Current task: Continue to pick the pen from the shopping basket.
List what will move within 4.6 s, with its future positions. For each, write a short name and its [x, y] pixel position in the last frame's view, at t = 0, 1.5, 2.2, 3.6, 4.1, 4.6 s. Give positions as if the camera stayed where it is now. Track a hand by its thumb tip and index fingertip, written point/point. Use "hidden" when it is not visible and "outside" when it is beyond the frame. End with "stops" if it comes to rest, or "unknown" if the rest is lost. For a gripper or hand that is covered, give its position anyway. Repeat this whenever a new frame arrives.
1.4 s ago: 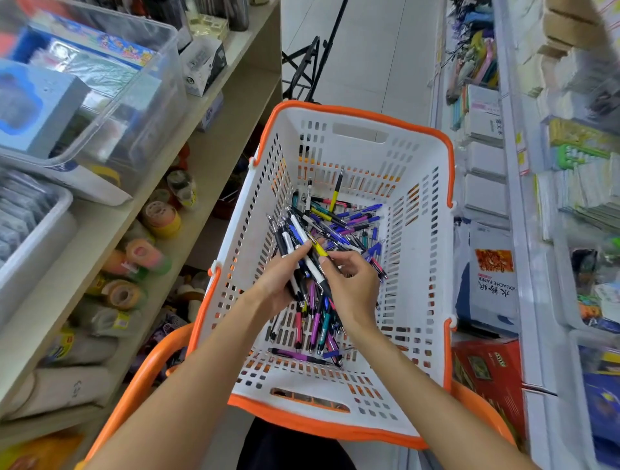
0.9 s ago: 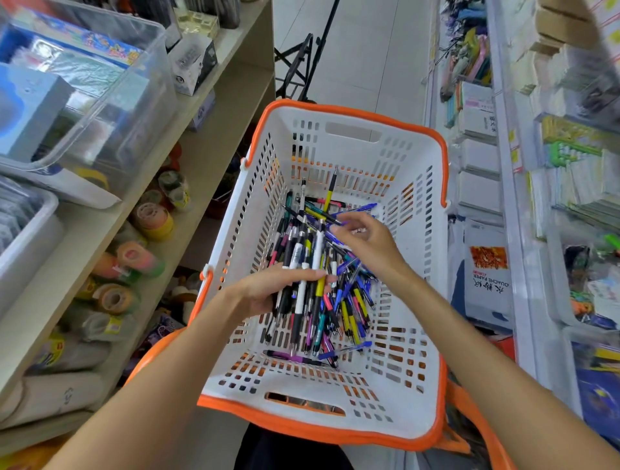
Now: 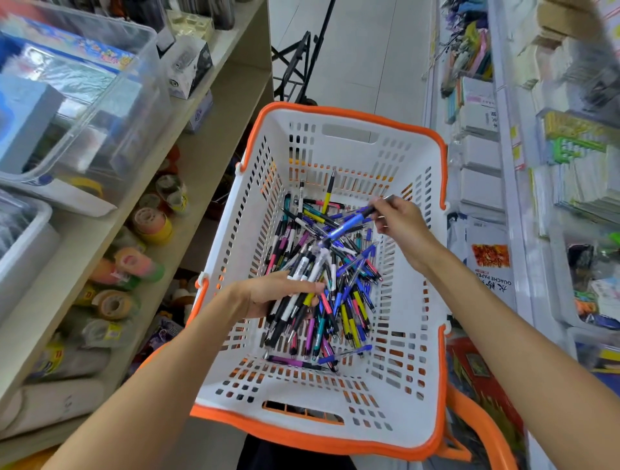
bunch of assorted pens: [295, 291] [315, 311] [317, 309] [295, 259] [303, 246] [306, 278]
left hand: [327, 287]/[320, 304] [352, 321]/[327, 308] [340, 333]/[337, 332] [315, 241]/[317, 253] [330, 245]/[331, 237] [343, 281]/[313, 259]
right hand: [372, 199]/[364, 207] [337, 275]/[327, 279] [335, 278]/[329, 282] [318, 268]/[312, 260] [347, 262]/[318, 271] [306, 230]/[309, 233]

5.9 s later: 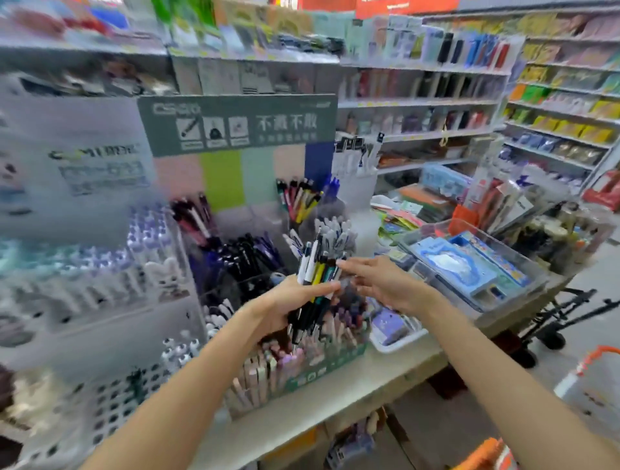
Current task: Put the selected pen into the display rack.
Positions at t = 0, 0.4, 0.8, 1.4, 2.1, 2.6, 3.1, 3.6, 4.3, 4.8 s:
bunch of assorted pens: [312, 286] [195, 254] [136, 235] [119, 239] [131, 226] [109, 234] [110, 239] [145, 220] [127, 241] [174, 223]
white pen with black grip: hidden [250, 219] [194, 192] [171, 214] hidden hidden hidden hidden hidden hidden
teal pen: hidden hidden hidden [135, 230] [181, 194] [190, 212] [185, 218] [181, 215] [174, 211] hidden
blue pen with black grip: hidden hidden hidden hidden hidden hidden [128, 222] [214, 183] [217, 216] hidden
blue pen with black grip: hidden hidden hidden hidden hidden hidden hidden hidden [140, 213] [218, 196]
left hand: [343, 282]/[333, 295] [224, 242]/[230, 251] [166, 209]/[179, 226] [149, 215]/[163, 226] [155, 198]/[163, 221] [137, 206]/[152, 224] [136, 214]/[148, 223] [167, 188]/[177, 204] [147, 208]/[163, 218] [195, 193]/[211, 204]
right hand: [336, 264]/[331, 269] [257, 195]/[260, 204] [172, 171]/[190, 172] [163, 205]/[172, 201] [199, 160]/[199, 162] [170, 198]/[175, 188] [167, 194]/[179, 188] [233, 158]/[233, 160] [203, 202]/[215, 198] [226, 169]/[223, 175]

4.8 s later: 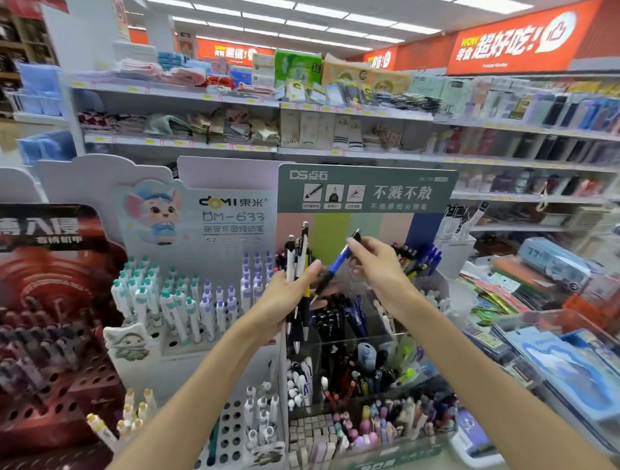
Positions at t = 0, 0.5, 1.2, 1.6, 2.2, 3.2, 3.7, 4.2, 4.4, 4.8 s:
bunch of assorted pens: [297, 286] [274, 283] [311, 291] [282, 271] [266, 293] [297, 288] [303, 296] [288, 291] [281, 292] [284, 296]
yellow pen with black grip: hidden hidden [326, 286] [363, 249] [328, 272] stops
yellow pen with black grip: hidden hidden hidden hidden [276, 289] [353, 266] hidden hidden hidden hidden
white pen with black grip: hidden hidden hidden hidden hidden [307, 268] [322, 269] [398, 236] [369, 262] [355, 267]
left hand: [322, 261]/[333, 273] [297, 257]/[303, 273] [339, 267]/[349, 276] [303, 253]/[314, 264] [290, 261]/[300, 276] [317, 267]/[331, 275] [331, 269]/[344, 278] [310, 261]/[328, 274] [308, 270]/[315, 280] [299, 272]/[306, 275]
right hand: [349, 240]/[344, 244] [324, 265]/[329, 253] [336, 256]/[332, 263] [373, 223]/[377, 224] [327, 255]/[326, 256] [353, 252]/[355, 251] [334, 238]/[331, 248] [416, 215]/[421, 217] [375, 242]/[380, 239] [349, 241]/[361, 238]

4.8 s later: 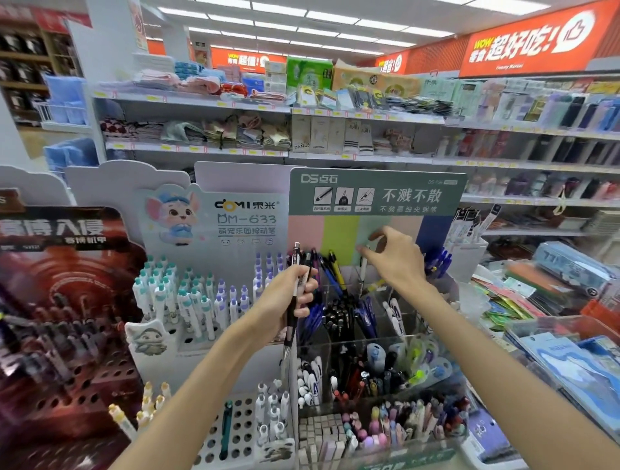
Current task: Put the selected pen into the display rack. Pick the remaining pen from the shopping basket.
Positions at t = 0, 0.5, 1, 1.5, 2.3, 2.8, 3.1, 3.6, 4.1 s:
bunch of assorted pens: [294, 296] [340, 259] hidden hidden hidden hidden hidden hidden hidden
white pen with black grip: [301, 286] [380, 267] [436, 277] [425, 251] [363, 271] hidden hidden hidden hidden
left hand: [309, 272]/[315, 275] [343, 238]/[354, 248] [349, 261]/[333, 253] [345, 250]/[336, 241] [341, 287]/[343, 286] [480, 400]/[475, 382] outside outside outside
right hand: [357, 242]/[369, 240] [392, 242]/[388, 245] [453, 252]/[448, 253] [446, 231]/[443, 231] [378, 260]/[380, 255] [537, 411]/[530, 405] outside outside outside

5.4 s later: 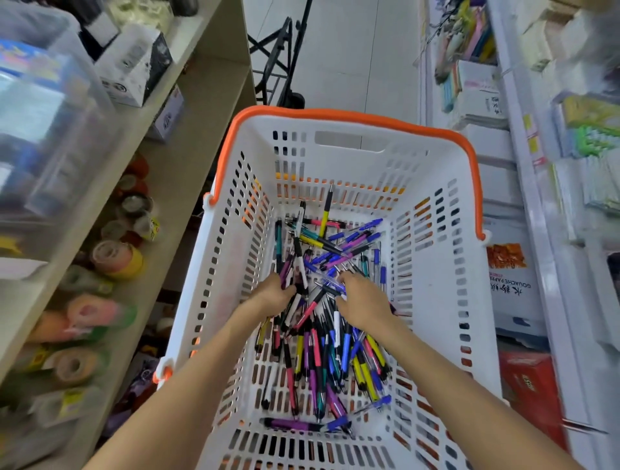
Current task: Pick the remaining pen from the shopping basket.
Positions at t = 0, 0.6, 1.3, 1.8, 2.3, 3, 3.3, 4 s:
small bunch of colorful pens: [295, 276] [313, 276] [303, 326] [313, 327] [328, 319] [317, 320] [279, 303] [303, 290]
yellow pen with black grip: hidden hidden hidden hidden hidden hidden [286, 324] [311, 308]
pink pen with black grip: hidden [345, 290] [332, 326] [319, 361] [344, 344] [356, 268] [360, 240] [309, 270]
left hand: [295, 284]/[284, 286] [319, 254]/[324, 248] [341, 314]/[340, 345] [347, 339]/[347, 350] [373, 335]/[373, 350] [342, 292]/[361, 317] [307, 280]/[324, 263] [316, 253]/[330, 257]
right hand: [336, 291]/[337, 273] [356, 285]/[331, 283] [369, 248]/[344, 259] [352, 270]/[346, 265] [344, 278]/[337, 278] [363, 275]/[358, 273] [403, 220]/[402, 219] [327, 315]/[333, 285]

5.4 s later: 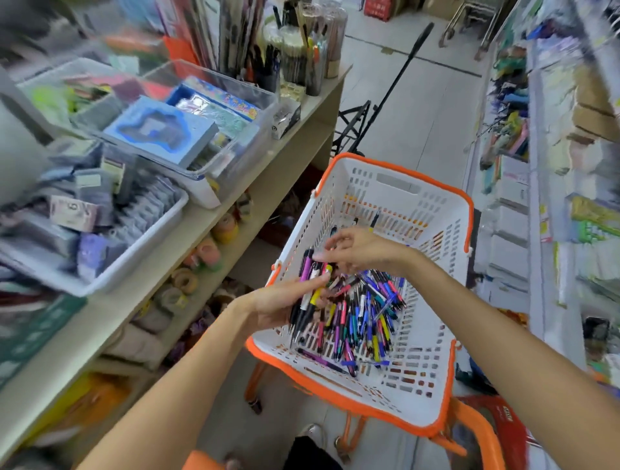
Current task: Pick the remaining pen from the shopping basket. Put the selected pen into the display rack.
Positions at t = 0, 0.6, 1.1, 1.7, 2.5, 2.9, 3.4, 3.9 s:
small bunch of colorful pens: [310, 289] [39, 352] outside hidden hidden hidden hidden hidden
yellow pen with black grip: [318, 294] [41, 348] outside hidden hidden hidden hidden hidden
left hand: [333, 276]/[344, 290] [66, 307]/[59, 332] outside unknown
right hand: [313, 257]/[319, 254] [42, 295]/[58, 283] outside unknown

